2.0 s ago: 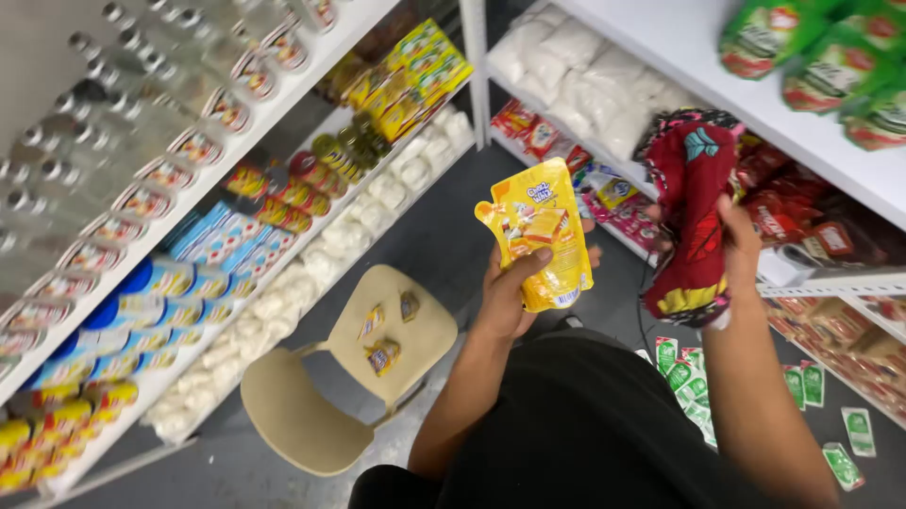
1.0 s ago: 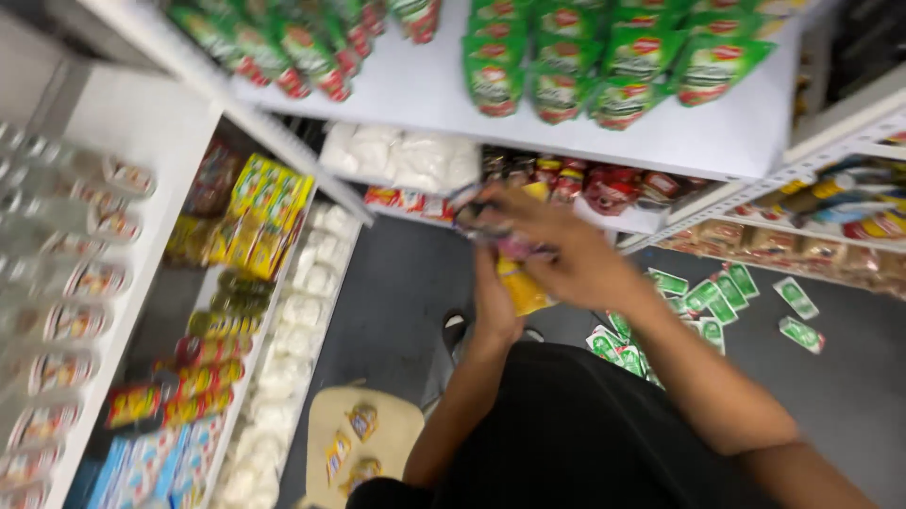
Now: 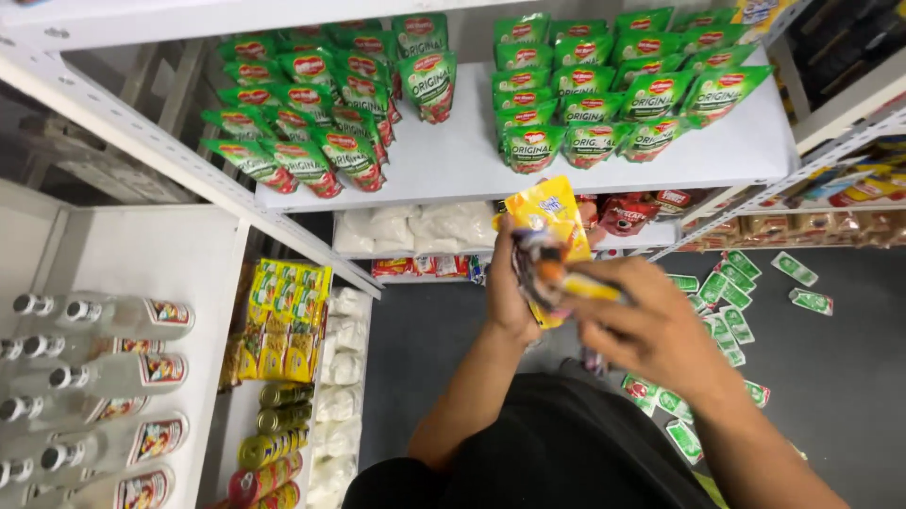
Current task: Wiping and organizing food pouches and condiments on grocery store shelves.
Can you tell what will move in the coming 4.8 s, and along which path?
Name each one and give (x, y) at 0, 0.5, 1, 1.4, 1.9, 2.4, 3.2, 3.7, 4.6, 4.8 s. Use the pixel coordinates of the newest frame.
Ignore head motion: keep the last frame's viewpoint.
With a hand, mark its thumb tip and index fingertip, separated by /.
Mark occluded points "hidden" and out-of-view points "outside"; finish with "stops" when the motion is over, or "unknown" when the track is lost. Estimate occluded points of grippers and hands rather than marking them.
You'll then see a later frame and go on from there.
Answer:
yellow Cheez Whiz pouch: (549, 238) (579, 262) (700, 321) (783, 397) (675, 325) (623, 266) (606, 260) (690, 294) (655, 314) (571, 285)
multicolored cleaning cloth: (552, 280) (568, 308) (731, 367) outside (710, 381) (618, 316) (654, 329) (728, 357) (758, 401) (705, 337)
left hand: (511, 214)/(546, 228) (537, 256)/(599, 221) (666, 332)/(698, 279) (745, 379)/(749, 313) (645, 337)/(644, 274) (575, 271)/(589, 201) (556, 222)/(578, 161) (648, 297)/(654, 235) (607, 314)/(603, 260) (518, 289)/(517, 238)
right hand: (577, 318)/(562, 306) (601, 374)/(583, 339) (765, 427)/(754, 389) outside (770, 446)/(738, 422) (631, 383)/(616, 344) (655, 383)/(662, 331) (765, 429)/(731, 401) (757, 429)/(745, 403) (714, 372)/(697, 349)

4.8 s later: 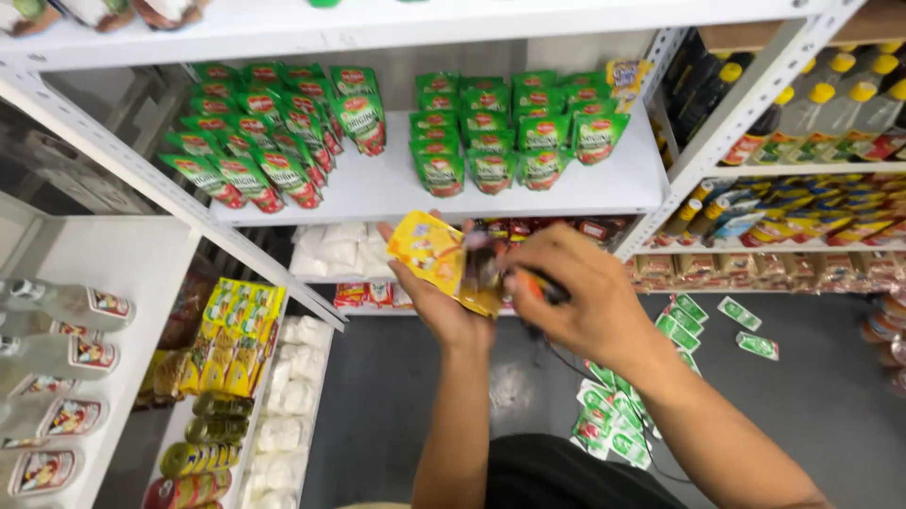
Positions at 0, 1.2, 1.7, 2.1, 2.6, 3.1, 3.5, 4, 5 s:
yellow Cheez Whiz pouch: (442, 259) (450, 290) (385, 248) (421, 277) (543, 317) (585, 377) (642, 374) (671, 294) (404, 316)
multicolored cleaning cloth: (498, 271) (366, 189) (418, 258) (482, 317) (589, 369) (645, 402) (689, 389) (727, 381) (463, 380)
left hand: (388, 254)/(401, 220) (401, 247)/(450, 225) (321, 237)/(367, 196) (363, 255)/(395, 230) (557, 351)/(516, 289) (555, 386)/(584, 352) (612, 385)/(644, 377) (670, 314)/(652, 259) (372, 331)/(397, 277)
right hand: (505, 299)/(494, 282) (379, 213)/(373, 160) (410, 275)/(414, 218) (461, 331)/(458, 261) (586, 395)/(586, 352) (641, 408)/(613, 380) (680, 394)/(665, 372) (733, 397)/(718, 358) (480, 400)/(447, 375)

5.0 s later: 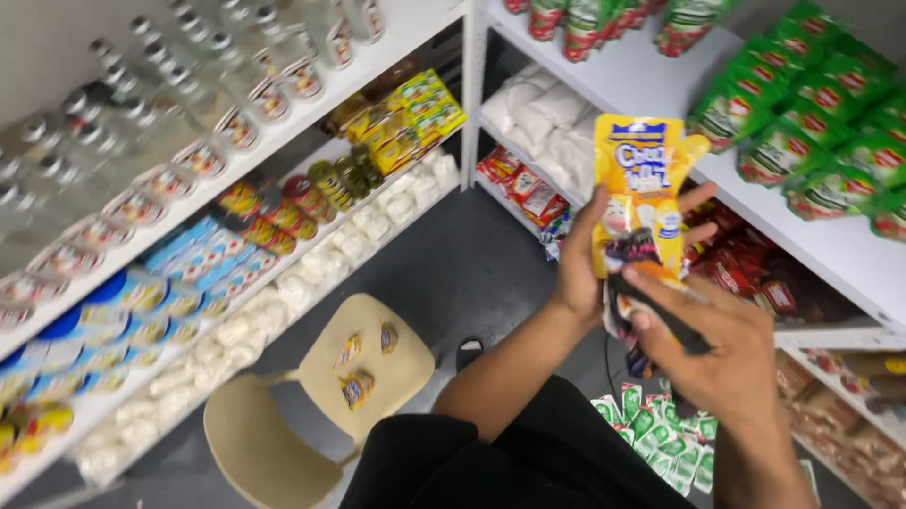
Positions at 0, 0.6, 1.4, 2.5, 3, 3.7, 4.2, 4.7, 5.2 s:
yellow Cheez Whiz pouch: (640, 198) (594, 153) (629, 170) (735, 376) (658, 291) (564, 194) (549, 137) (535, 136) (557, 126)
multicolored cleaning cloth: (644, 294) (644, 181) (609, 248) outside (718, 460) (583, 297) (614, 153) (566, 254) (538, 175)
left hand: (600, 187)/(669, 158) (563, 146)/(609, 133) (583, 145)/(643, 125) (659, 370)/(746, 337) (598, 328)/(584, 293) (533, 227)/(533, 215) (515, 142)/(550, 118) (495, 134)/(559, 89) (514, 160)/(534, 146)
right hand: (641, 323)/(636, 278) (637, 177)/(647, 134) (615, 270)/(599, 240) outside (713, 467)/(691, 429) (593, 308)/(570, 255) (632, 158)/(625, 87) (578, 264)/(560, 218) (546, 187)/(534, 144)

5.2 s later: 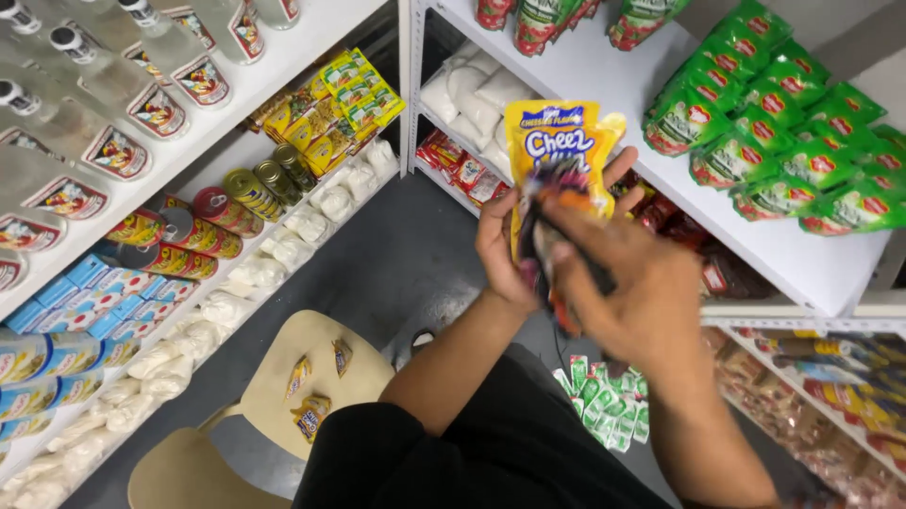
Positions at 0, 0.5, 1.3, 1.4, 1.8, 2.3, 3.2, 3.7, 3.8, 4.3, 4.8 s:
yellow Cheez Whiz pouch: (556, 170) (637, 202) (676, 211) (657, 208) (626, 181) (548, 154) (573, 173) (699, 222) (708, 234) (713, 232) (694, 219)
multicolored cleaning cloth: (555, 243) (752, 229) (763, 275) (722, 290) (720, 307) (593, 243) (587, 280) (759, 303) (768, 334) (799, 274) (846, 198)
left hand: (505, 203)/(530, 190) (546, 192)/(650, 173) (587, 216)/(682, 197) (577, 217)/(680, 173) (553, 178)/(634, 134) (470, 173)/(539, 126) (480, 185)/(531, 155) (621, 223)/(707, 190) (645, 230)/(720, 182) (677, 231)/(717, 212) (676, 213)/(699, 184)
right hand: (565, 258)/(551, 206) (781, 218)/(768, 164) (780, 262)/(745, 217) (726, 290)/(698, 243) (728, 310)/(690, 266) (595, 239)/(570, 201) (588, 295)/(563, 253) (766, 305)/(743, 245) (771, 341)/(744, 284) (787, 279)/(803, 228) (806, 225)/(899, 170)

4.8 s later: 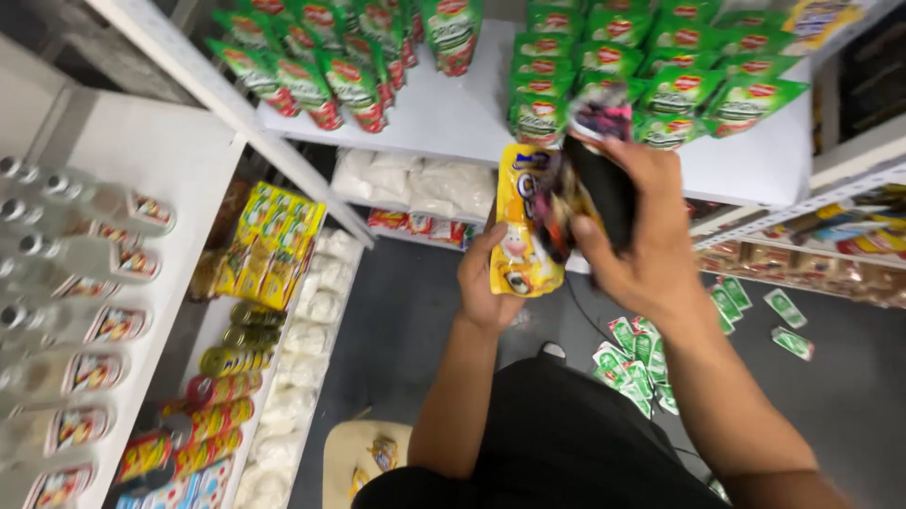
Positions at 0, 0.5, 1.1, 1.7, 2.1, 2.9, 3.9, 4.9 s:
yellow Cheez Whiz pouch: (524, 221) (499, 202) (519, 197) (638, 265) (681, 259) (585, 294) (501, 315) (645, 293)
multicolored cleaning cloth: (587, 184) (485, 256) (507, 260) (728, 258) (755, 248) (628, 248) (563, 285) (741, 258)
left hand: (503, 230)/(511, 184) (450, 211)/(480, 203) (483, 234)/(512, 223) (640, 238)/(649, 199) (684, 241)/(689, 204) (576, 268)/(601, 259) (500, 290)/(531, 256) (643, 267)/(669, 258)
right hand: (574, 225)/(610, 137) (494, 302)/(485, 252) (476, 307)/(471, 250) (713, 209)/(699, 163) (726, 172)/(736, 168) (585, 198)/(591, 207) (535, 234)/(527, 222) (695, 219)/(668, 189)

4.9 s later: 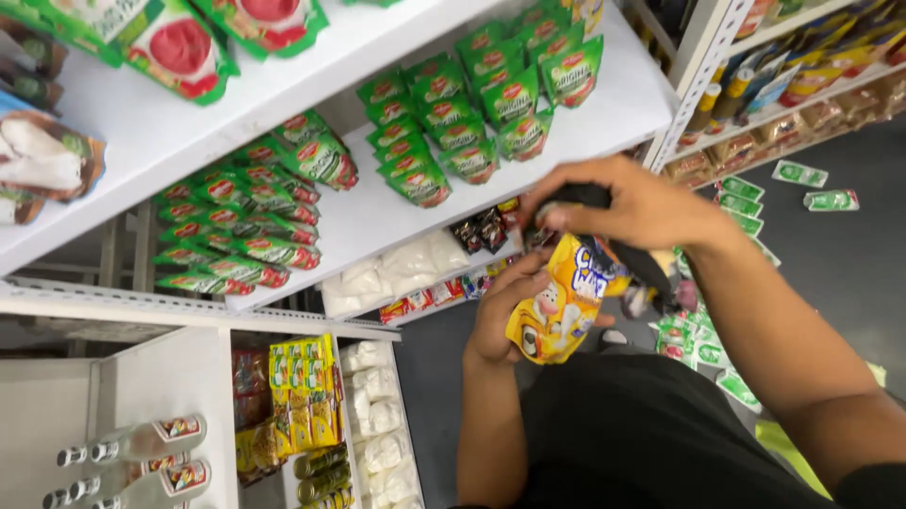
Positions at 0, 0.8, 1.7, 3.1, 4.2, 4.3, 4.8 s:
yellow Cheez Whiz pouch: (569, 294) (569, 199) (509, 254) (393, 353) (416, 233) (424, 220) (572, 149)
multicolored cleaning cloth: (609, 233) (640, 127) (570, 189) (443, 310) (447, 281) (467, 260) (645, 222)
left hand: (550, 275)/(575, 253) (599, 219)/(541, 187) (523, 282)/(492, 238) (405, 383)/(378, 338) (442, 256)/(412, 231) (441, 242)/(409, 219) (563, 167)/(540, 137)
right hand: (552, 223)/(523, 208) (645, 66)/(600, 43) (566, 130)/(528, 98) (445, 221)/(421, 264) (440, 277)/(426, 237) (459, 284)/(444, 246) (594, 181)/(583, 164)

